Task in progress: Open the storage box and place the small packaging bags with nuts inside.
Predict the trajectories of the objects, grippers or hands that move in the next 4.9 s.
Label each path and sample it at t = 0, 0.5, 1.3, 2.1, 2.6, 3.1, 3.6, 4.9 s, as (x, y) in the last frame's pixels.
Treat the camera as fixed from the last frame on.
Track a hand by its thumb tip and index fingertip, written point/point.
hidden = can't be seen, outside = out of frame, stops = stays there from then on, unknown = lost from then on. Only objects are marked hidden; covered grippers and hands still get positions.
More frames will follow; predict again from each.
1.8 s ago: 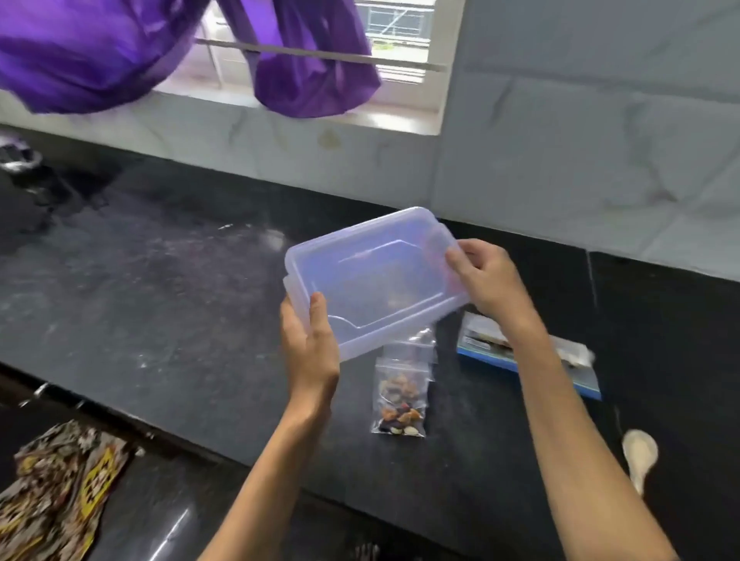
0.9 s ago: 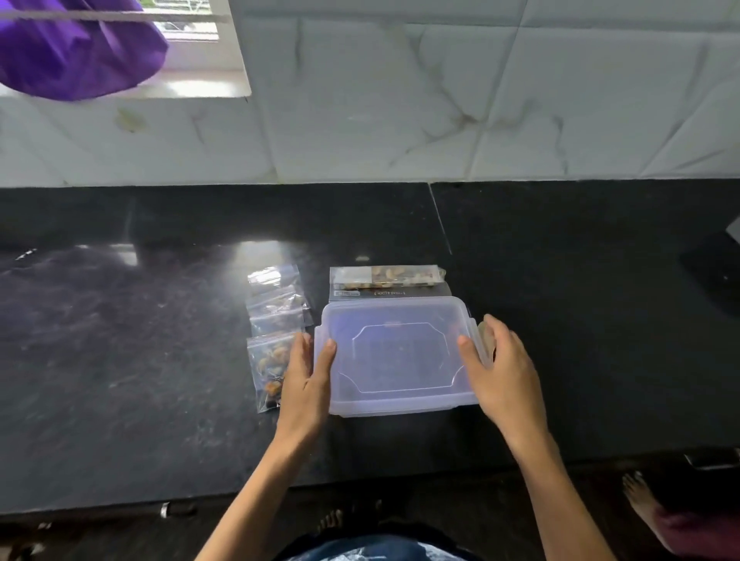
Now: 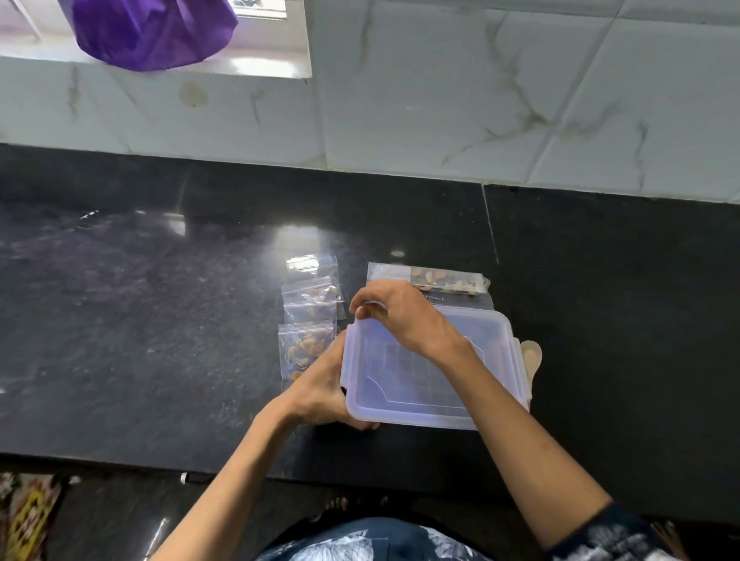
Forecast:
clear plastic box lid: (434, 364) (435, 367) (436, 364) (439, 354) (557, 340) (667, 405) (602, 401) (597, 400)
left hand: (378, 415)/(381, 326) (379, 416)/(378, 329) (369, 417)/(372, 360) (379, 416)/(386, 341) (388, 427)/(389, 328) (388, 434)/(361, 309) (397, 445)/(372, 317) (370, 263)/(363, 275)
right hand: (359, 308)/(351, 307) (346, 308)/(342, 312) (312, 371)/(347, 358) (318, 312)/(354, 323) (524, 250)/(569, 282) (728, 443)/(730, 479) (602, 452)/(623, 490) (476, 270)/(493, 280)

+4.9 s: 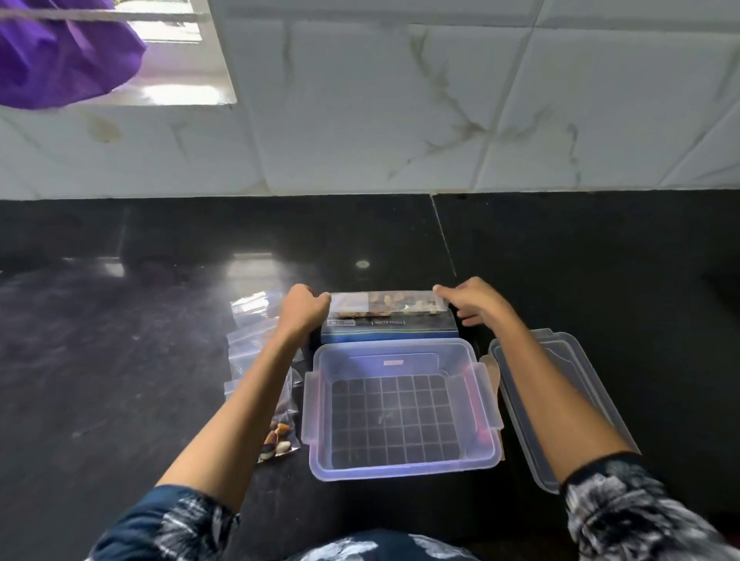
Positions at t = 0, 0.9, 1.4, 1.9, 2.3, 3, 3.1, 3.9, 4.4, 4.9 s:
large blue-zip bag of nuts: (387, 313) (388, 313) (393, 321) (396, 374) (395, 403) (394, 407) (394, 407) (398, 408) (406, 409) (400, 405)
left hand: (323, 294)/(317, 310) (324, 315)/(330, 309) (310, 330)/(316, 295) (331, 367)/(336, 348) (340, 365)/(340, 359) (357, 384)/(361, 375) (360, 383)/(361, 372) (380, 405)/(371, 406) (368, 412)/(376, 406) (223, 374)/(216, 365)
right hand: (433, 287)/(453, 294) (436, 311)/(440, 304) (466, 322)/(460, 296) (464, 355)/(452, 329) (451, 376)/(440, 365) (415, 409)/(395, 375) (414, 409)/(395, 376) (393, 415)/(393, 404) (391, 419)/(385, 415) (261, 359)/(271, 351)

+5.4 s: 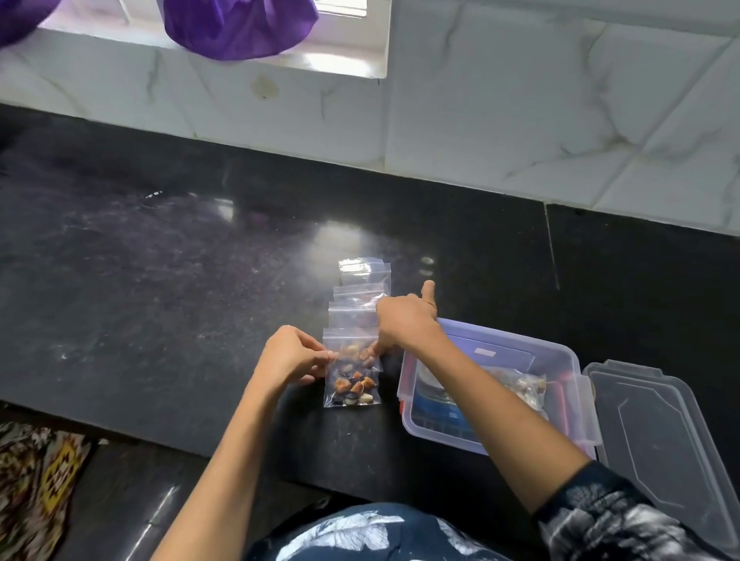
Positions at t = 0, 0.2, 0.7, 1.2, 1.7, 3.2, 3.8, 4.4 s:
small clear bag of nuts: (351, 372) (351, 371) (345, 373) (323, 359) (317, 347) (451, 405) (450, 406) (444, 407)
small clear bag of nuts: (351, 322) (351, 322) (351, 322) (361, 343) (341, 327) (457, 399) (455, 400) (447, 403)
small clear bag of nuts: (356, 298) (356, 298) (356, 298) (356, 298) (356, 298) (356, 298) (356, 298) (362, 321)
left hand: (335, 355)/(329, 359) (331, 350)/(325, 355) (339, 357)/(332, 348) (331, 340)/(335, 350) (328, 325)/(336, 323) (444, 385)/(453, 360) (440, 402)/(442, 366) (355, 322)/(329, 289)
right hand: (372, 344)/(384, 325) (365, 341)/(386, 320) (352, 334)/(358, 334) (360, 320)/(385, 318) (345, 317)/(352, 327) (467, 390)/(478, 390) (460, 392)/(472, 392) (386, 300)/(388, 290)

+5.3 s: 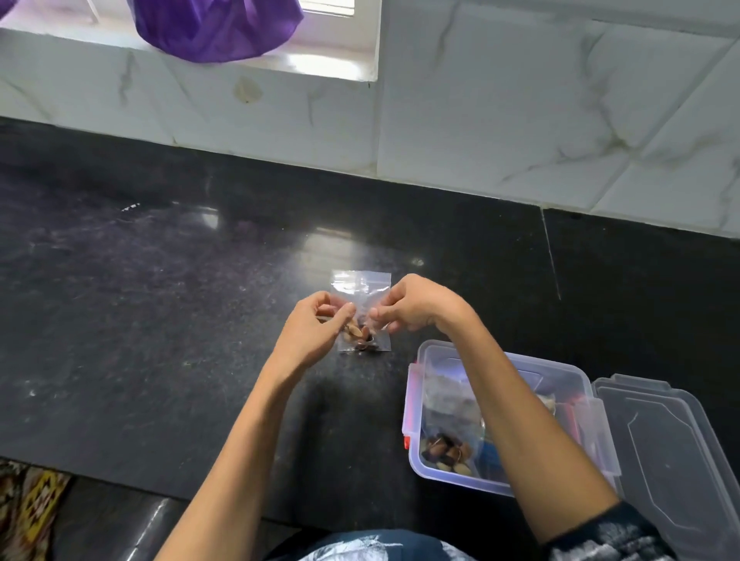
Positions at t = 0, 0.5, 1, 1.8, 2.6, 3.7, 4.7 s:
small clear bag of nuts: (356, 320) (337, 315) (333, 296) (466, 364) (510, 439) (509, 443) (514, 446)
small clear bag of nuts: (365, 308) (366, 314) (420, 238) (474, 354) (516, 435) (516, 440) (520, 442)
left hand: (351, 305)/(349, 313) (341, 310)/(341, 315) (340, 293)/(344, 299) (461, 355)/(464, 354) (498, 429)/(486, 427) (498, 437)/(484, 421) (353, 289)/(339, 306)
right hand: (369, 313)/(374, 326) (368, 314)/(381, 318) (429, 228)/(429, 239) (500, 379)/(491, 362) (543, 425)/(540, 416) (532, 429)/(529, 407) (375, 287)/(385, 291)

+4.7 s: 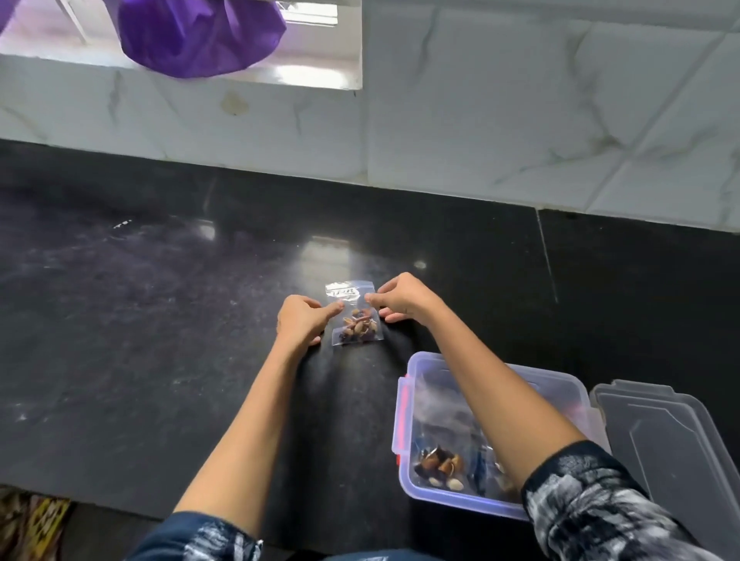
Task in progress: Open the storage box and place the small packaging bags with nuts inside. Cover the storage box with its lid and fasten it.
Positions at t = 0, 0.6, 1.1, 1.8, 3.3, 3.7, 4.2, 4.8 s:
clear plastic box lid: (671, 463) (671, 463) (671, 463) (671, 463) (671, 463) (671, 463) (646, 466) outside
small clear bag of nuts: (354, 313) (354, 306) (438, 269) (495, 423) hidden (467, 416) stops
left hand: (344, 300)/(330, 318) (344, 280)/(344, 288) (437, 301)/(433, 289) (467, 405)/(459, 414) (528, 414)/(530, 371) (712, 502)/(703, 438) outside/(643, 485) outside
right hand: (366, 297)/(377, 300) (355, 276)/(363, 284) (478, 269)/(485, 265) (517, 405)/(521, 399) (561, 420)/(562, 391) (710, 455)/(724, 425) outside outside

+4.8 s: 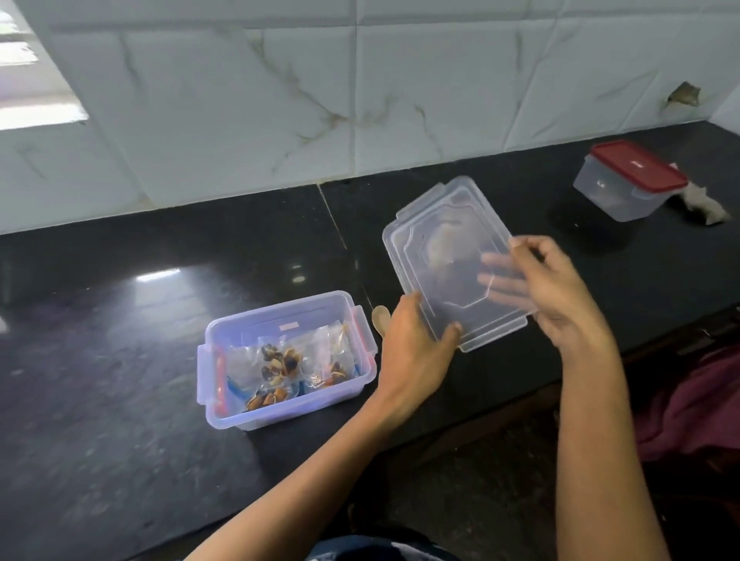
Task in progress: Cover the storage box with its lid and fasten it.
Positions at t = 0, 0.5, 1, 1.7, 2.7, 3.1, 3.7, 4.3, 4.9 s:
clear plastic box lid: (460, 263) (257, 275) (278, 339) (290, 350) (294, 355) stops
left hand: (456, 322)/(439, 293) (156, 247)/(201, 262) (208, 352)/(201, 355) (215, 361)/(210, 366) (219, 369)/(217, 372) (214, 384)/(222, 391) (212, 365)/(201, 363) (271, 353)/(230, 322) (284, 352)/(230, 319)
right hand: (508, 239)/(504, 239) (296, 306)/(285, 283) (304, 384)/(289, 375) (358, 326)/(368, 308) (355, 342)/(355, 295) (296, 384)/(289, 337) (297, 381)/(290, 337) (310, 345)/(311, 320) (363, 327)/(367, 338)

